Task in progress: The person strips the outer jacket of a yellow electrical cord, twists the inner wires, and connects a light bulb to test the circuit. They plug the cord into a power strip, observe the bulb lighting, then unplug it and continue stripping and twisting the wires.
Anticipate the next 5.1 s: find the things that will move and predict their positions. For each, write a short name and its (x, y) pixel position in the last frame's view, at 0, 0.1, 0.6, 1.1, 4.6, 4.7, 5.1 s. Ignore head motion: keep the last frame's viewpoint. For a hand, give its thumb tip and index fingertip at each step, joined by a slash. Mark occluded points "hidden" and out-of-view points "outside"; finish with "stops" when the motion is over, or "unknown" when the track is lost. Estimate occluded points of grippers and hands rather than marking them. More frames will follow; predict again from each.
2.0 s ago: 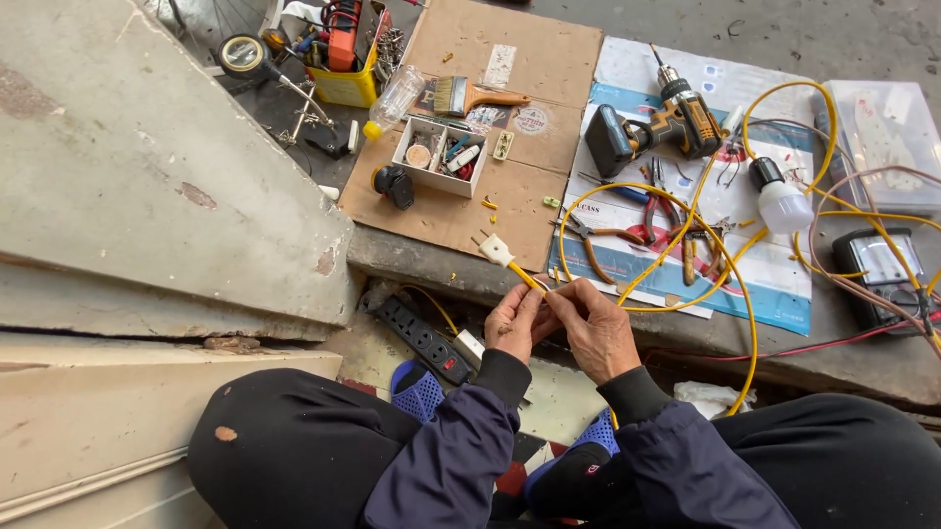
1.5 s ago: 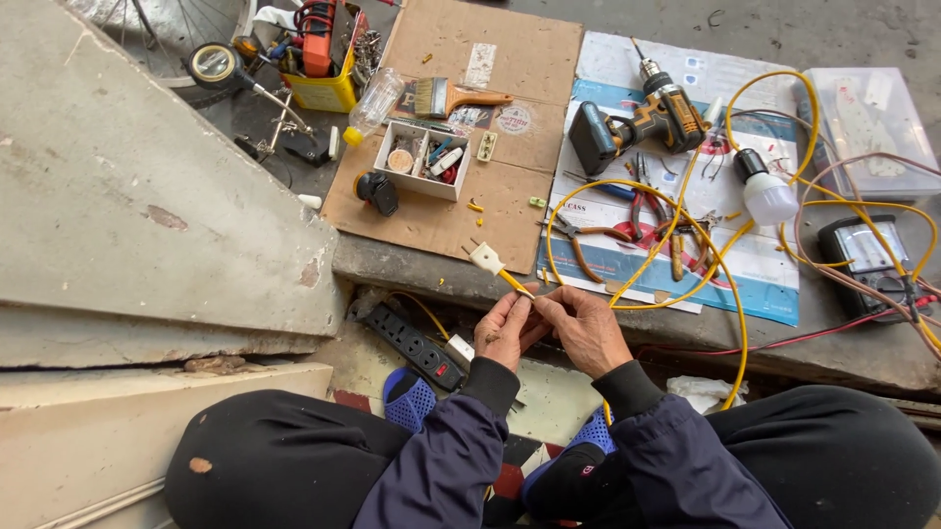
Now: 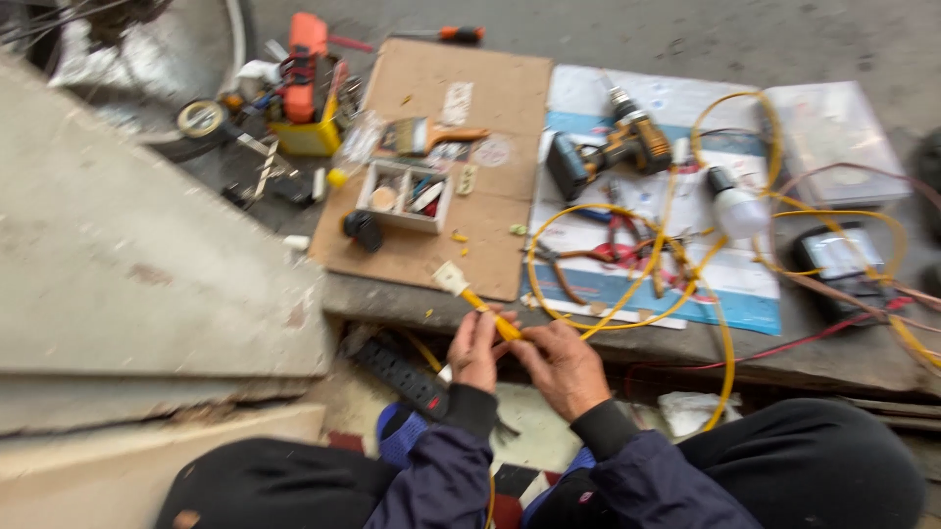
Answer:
yellow cord with white plug: (497, 320) (499, 323) (504, 327) (495, 320) hidden (417, 199) (421, 203)
tangle of pink and yellow wires: (868, 272) (868, 272) (868, 272) (868, 272) (929, 316) outside (921, 331)
left hand: (487, 314)/(496, 307) (484, 319)/(496, 308) (488, 320)/(497, 310) (455, 302)/(465, 290) unknown
right hand: (518, 347)/(522, 340) (520, 347)/(525, 340) (525, 350)/(529, 346) (522, 362)/(528, 318) (879, 339)/(887, 339) (899, 344)/(907, 338) (821, 368)/(835, 363)

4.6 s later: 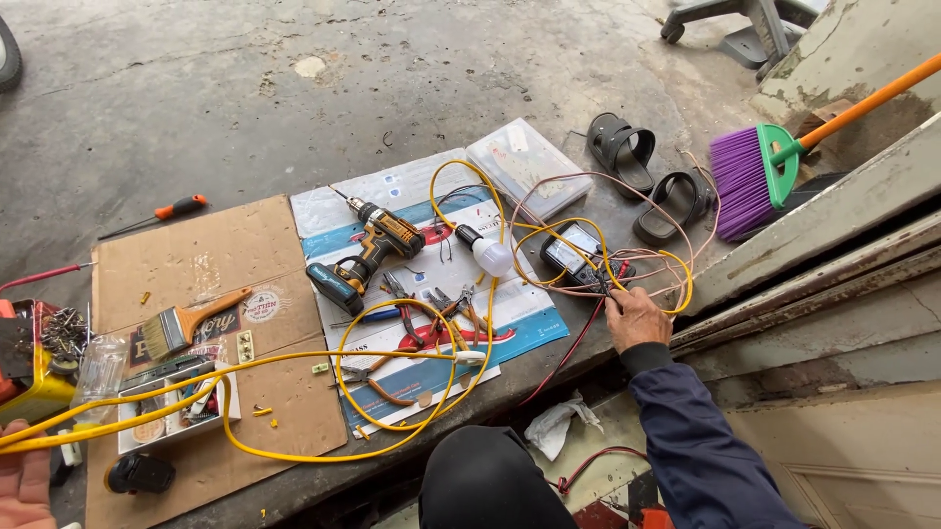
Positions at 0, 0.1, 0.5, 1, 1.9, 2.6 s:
tangle of pink and yellow wires: (612, 276) (614, 276) (610, 291) (640, 236) (655, 238) (640, 229)
right hand: (605, 301)/(611, 296) (613, 301)/(615, 293) (585, 345)/(592, 333) (661, 250)/(651, 246) (753, 196)/(731, 187) (751, 141)/(734, 134)

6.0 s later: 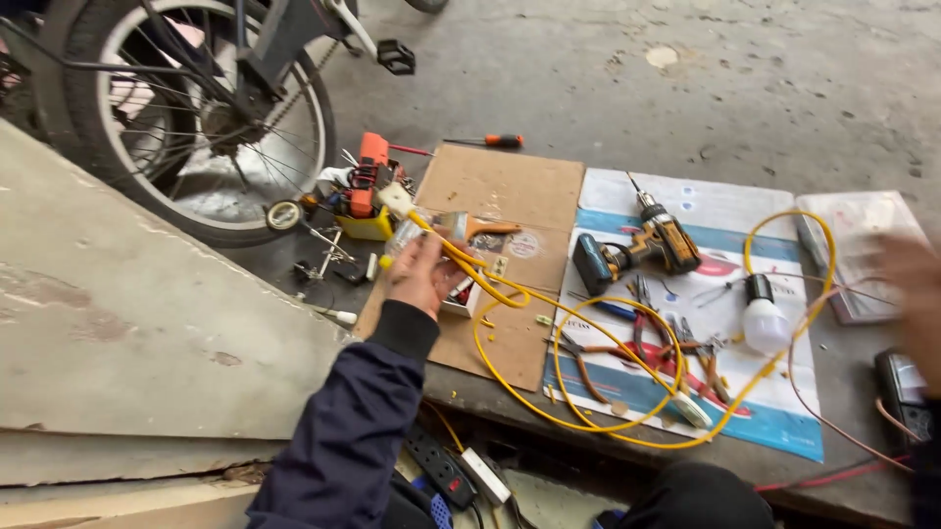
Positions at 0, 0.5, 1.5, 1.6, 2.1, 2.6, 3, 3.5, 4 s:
yellow cord with white plug: (473, 270) (475, 265) (496, 322) (497, 337) (487, 364) (465, 350) (486, 361) stops
left hand: (432, 233)/(441, 228) (455, 240)/(460, 231) (472, 303)/(472, 285) (464, 321)/(464, 303) (457, 367)/(449, 358) (436, 356)/(430, 354) (480, 362)/(477, 346) (486, 364)/(487, 347) (483, 366)/(489, 353)
right hand: (855, 331)/(871, 277) (500, 278)/(486, 269) (552, 294)/(546, 289) (619, 255)/(611, 251) unknown

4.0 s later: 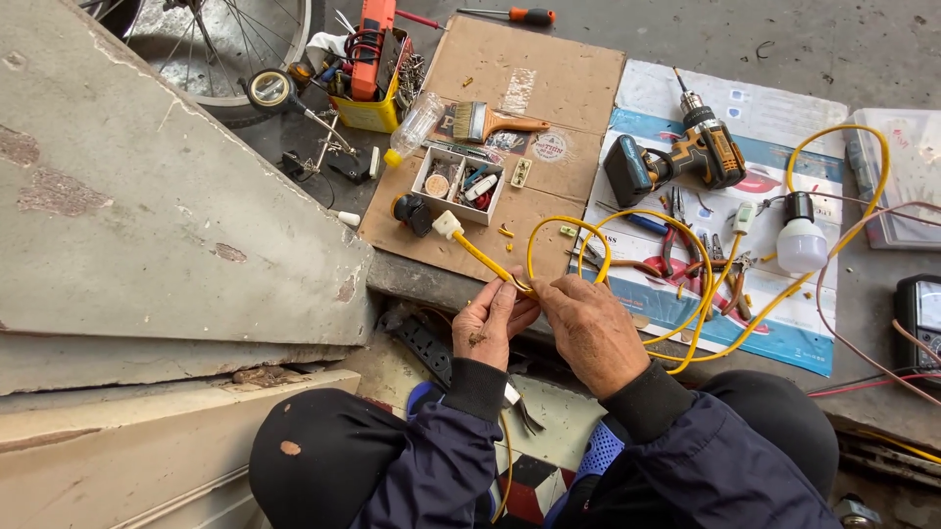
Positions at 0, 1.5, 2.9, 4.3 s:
yellow cord with white plug: (512, 281) (509, 284) (504, 288) (531, 304)
left hand: (514, 284)/(519, 269) (512, 293)/(511, 282) (526, 295)/(517, 286) (505, 292)/(503, 285)
right hand: (547, 300)/(536, 297) (544, 305)/(529, 306) (541, 315)/(534, 312) outside

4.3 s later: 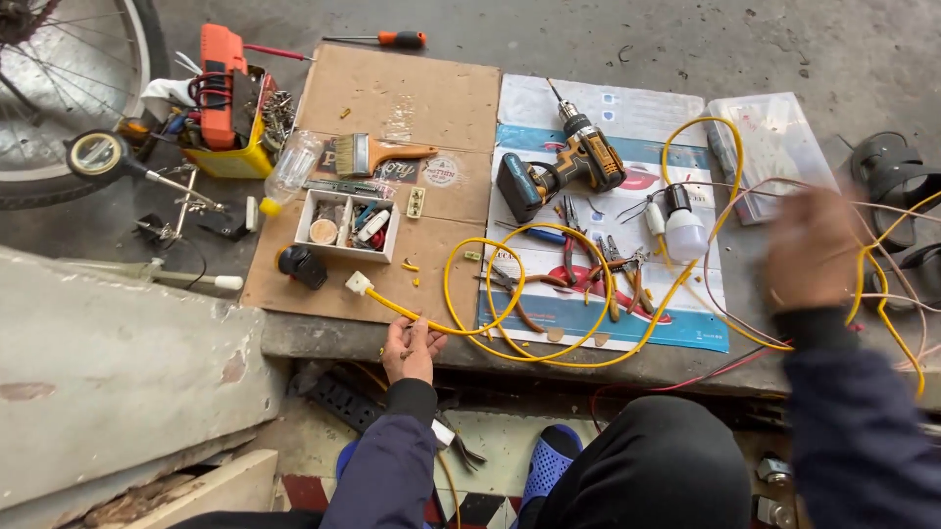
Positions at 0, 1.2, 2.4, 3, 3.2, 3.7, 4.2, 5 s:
yellow cord with white plug: (448, 331) (461, 331) (487, 344) (477, 333) (477, 336) (458, 309) (444, 289) (459, 317)
green utility knife: (347, 187) (347, 187) (347, 187) (347, 187) (347, 187) (347, 187) (333, 178) (506, 275)
left hand: (419, 323)/(418, 315) (411, 303)/(409, 293) (466, 290)/(464, 288) (444, 288)/(444, 286) (446, 285)/(440, 277) (450, 289)/(446, 266) (452, 295)/(437, 259) (459, 303)/(433, 256)
right hand: (796, 214)/(805, 182) (690, 417)/(680, 407) (526, 413)/(532, 439) (536, 378)/(541, 391) (525, 327)/(527, 330) (354, 171)/(365, 171) (361, 188)/(371, 181) (508, 313)/(518, 293)

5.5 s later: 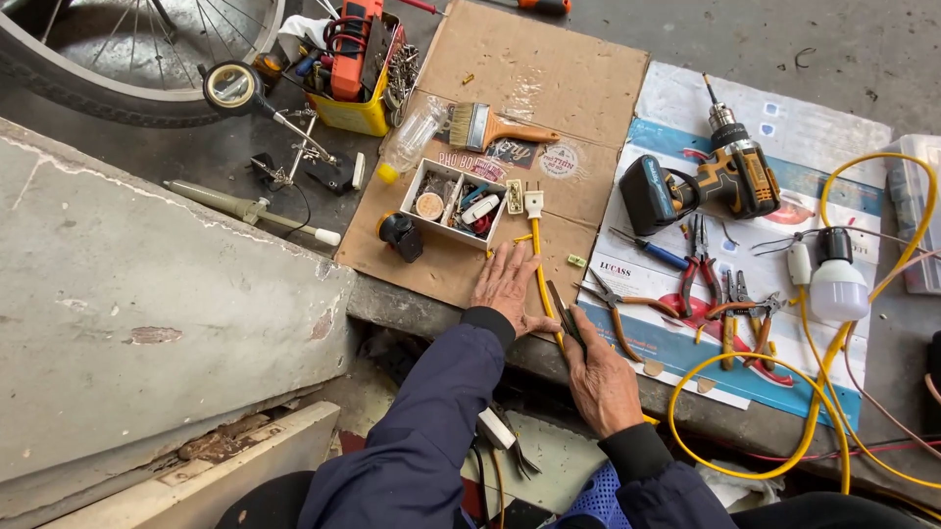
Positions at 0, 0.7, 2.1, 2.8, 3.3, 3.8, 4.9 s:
yellow cord with white plug: (550, 312) (548, 298) stops
green utility knife: (568, 320) (554, 304) (545, 296) (543, 299) stops
right hand: (566, 344)/(575, 309) (552, 323)/(561, 296) (549, 327)/(555, 295) (547, 332)/(553, 302) (551, 334)/(556, 301) (552, 336)/(557, 302) (556, 346)/(556, 308)

